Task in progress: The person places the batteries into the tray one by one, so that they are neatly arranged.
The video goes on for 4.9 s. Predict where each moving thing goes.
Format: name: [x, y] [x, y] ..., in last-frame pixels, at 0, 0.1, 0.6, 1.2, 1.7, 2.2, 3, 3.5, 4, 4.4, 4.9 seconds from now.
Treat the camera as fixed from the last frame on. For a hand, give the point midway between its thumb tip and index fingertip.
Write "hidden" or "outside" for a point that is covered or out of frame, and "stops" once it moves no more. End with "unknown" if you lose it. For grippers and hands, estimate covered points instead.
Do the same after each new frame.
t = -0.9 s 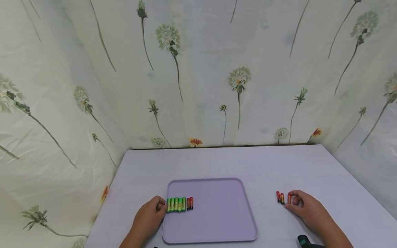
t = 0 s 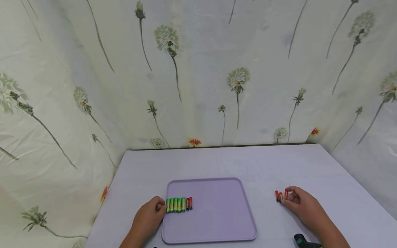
red and black battery: [287, 195] [286, 194] [280, 191] [271, 190] [261, 187] [253, 185] [234, 186] [218, 188] [205, 193] [199, 196] [195, 200]
right hand: [287, 193] [287, 192] [282, 190] [273, 188] [263, 185] [255, 184] [237, 185] [223, 188] [210, 193] [204, 196] [201, 200]

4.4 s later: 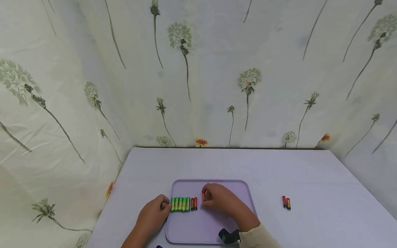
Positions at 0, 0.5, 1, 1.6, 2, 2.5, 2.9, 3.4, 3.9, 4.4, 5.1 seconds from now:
red and black battery: [204, 196] [200, 200] [197, 203] stops
right hand: [209, 197] [206, 201] [203, 202] [202, 202] [203, 202] [206, 202] [214, 201] [229, 198] [252, 190] [277, 194] [288, 201]

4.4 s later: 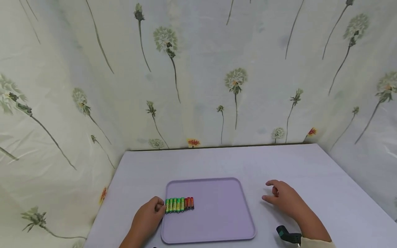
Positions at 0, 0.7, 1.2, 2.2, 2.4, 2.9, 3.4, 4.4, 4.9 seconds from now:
red, yellow and black battery: [279, 197] [279, 197] [280, 198] [280, 197] [276, 195] [264, 191] [251, 188] [231, 186] [221, 185]
right hand: [268, 189] [280, 195] [281, 197] [280, 194] [277, 192] [265, 190] [253, 187] [235, 184] [226, 184]

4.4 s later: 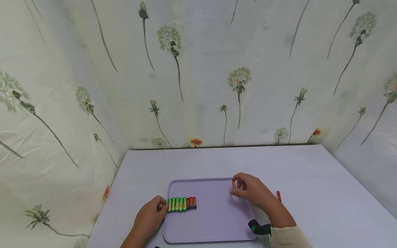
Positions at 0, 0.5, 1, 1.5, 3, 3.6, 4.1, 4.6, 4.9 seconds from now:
red, yellow and black battery: [234, 185] [225, 185] [217, 186] [207, 189] [198, 200] stops
right hand: [238, 184] [229, 184] [222, 186] [212, 189] [203, 200] [202, 201] [201, 201] [202, 201] [204, 200]

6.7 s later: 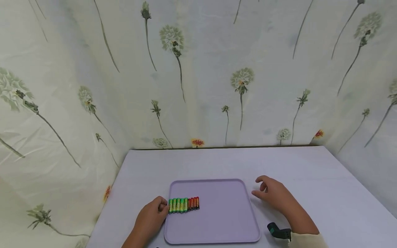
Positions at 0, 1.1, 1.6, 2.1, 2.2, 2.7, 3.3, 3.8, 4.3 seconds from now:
red battery with black end: [281, 198] [281, 198] [281, 198] [281, 197] [281, 197] [277, 194] [267, 188] [251, 186] [234, 184]
right hand: [259, 185] [279, 195] [282, 196] [281, 196] [281, 196] [277, 193] [268, 187] [253, 185] [237, 184]

